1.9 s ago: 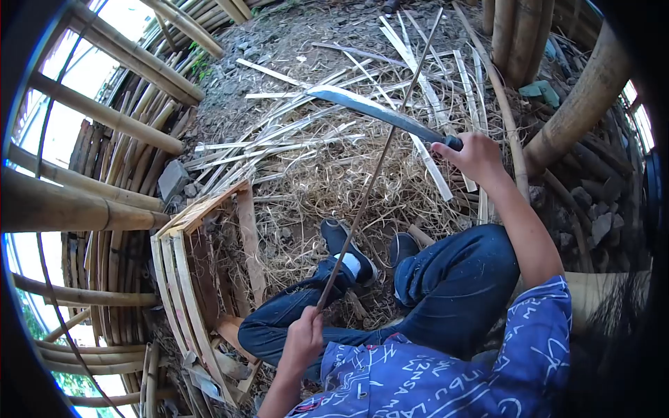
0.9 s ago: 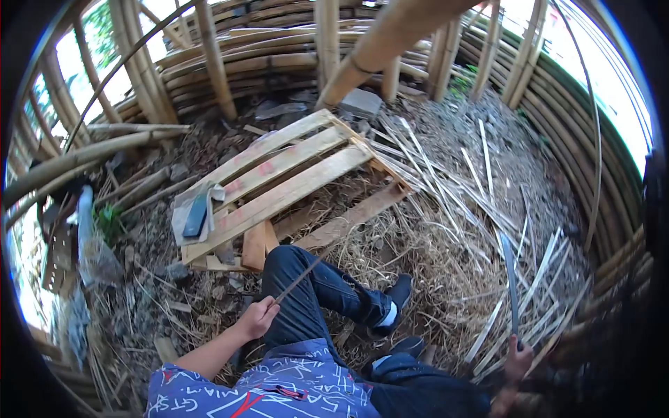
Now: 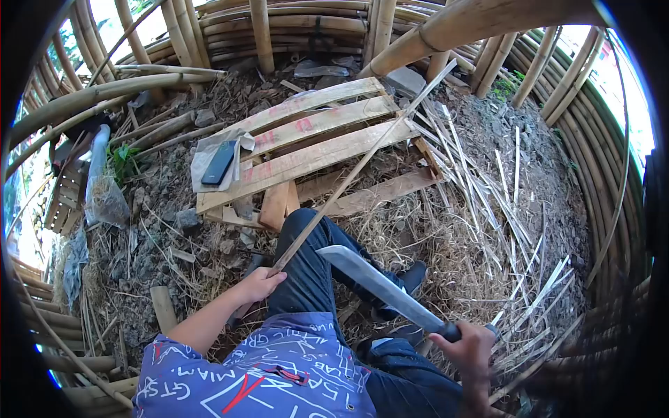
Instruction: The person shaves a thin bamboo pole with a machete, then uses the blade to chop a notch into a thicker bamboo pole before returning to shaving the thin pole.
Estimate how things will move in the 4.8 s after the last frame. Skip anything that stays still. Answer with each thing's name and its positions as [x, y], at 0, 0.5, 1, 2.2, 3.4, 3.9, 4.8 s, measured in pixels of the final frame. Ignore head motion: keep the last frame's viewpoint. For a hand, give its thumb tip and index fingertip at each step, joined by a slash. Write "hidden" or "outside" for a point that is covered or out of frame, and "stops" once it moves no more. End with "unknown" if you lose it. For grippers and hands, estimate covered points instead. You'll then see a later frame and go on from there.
machete with black handle: [395, 296] [369, 270] [411, 280] [467, 288] [468, 274] [487, 273] [476, 298]
long thin bamboo strip: [361, 165] [452, 200] [541, 266] [497, 272] [516, 263] [512, 256] [496, 262]
left hand: [285, 275]/[279, 285] [337, 304]/[331, 303] [409, 339]/[402, 332] [373, 329]/[368, 314] [426, 332]/[420, 322] [418, 325]/[411, 314] [417, 322]/[409, 312]
right hand: [429, 335]/[454, 331] [415, 334]/[437, 326] [441, 335]/[461, 332] [494, 323]/[513, 324] [481, 316]/[496, 320] [497, 318]/[513, 325] [466, 327]/[466, 323]

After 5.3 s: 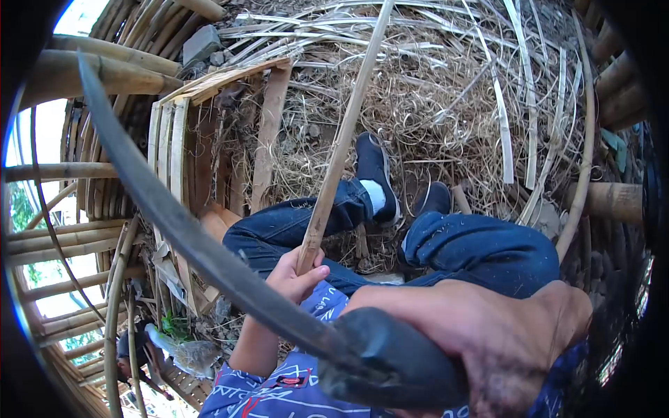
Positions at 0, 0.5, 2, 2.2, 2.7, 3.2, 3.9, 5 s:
machete with black handle: [235, 277] [238, 264] [356, 9] outside [300, 136] [381, 14] [266, 141] [285, 213]
long thin bamboo strip: [348, 125] [346, 148] [351, 56] [405, 78] [358, 31] [378, 51] outside [376, 34]
left hand: [331, 268]/[317, 262] [330, 265]/[319, 260] [281, 272]/[287, 269] [300, 279]/[305, 277] [300, 254]/[303, 259] [283, 273]/[284, 272] [268, 260]/[265, 258] [296, 262]/[301, 266]
right hand: outside/[331, 340] outside/[297, 342] [447, 73]/[475, 63] [500, 68]/[521, 78] [405, 160]/[442, 123] [471, 86]/[492, 79] [400, 171]/[434, 129] [386, 221]/[419, 173]

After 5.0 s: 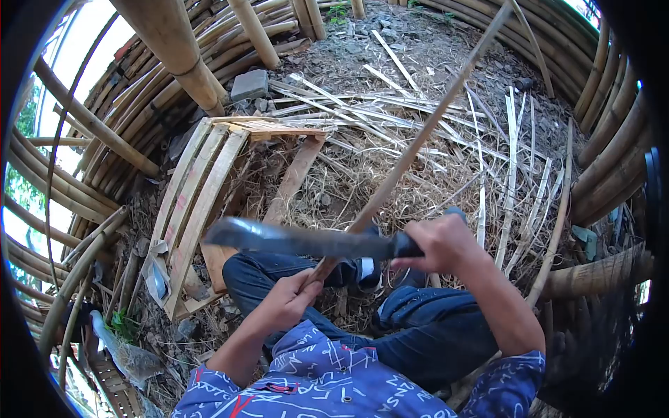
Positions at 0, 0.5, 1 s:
machete with black handle: [324, 243] [385, 172] [407, 141]
long thin bamboo strip: [414, 147] [397, 152] [377, 136]
left hand: [319, 281]/[320, 287] [305, 290]/[308, 295] [298, 280]/[299, 288]
right hand: [393, 261]/[418, 237] [448, 214]/[466, 199] [455, 207]/[465, 200]

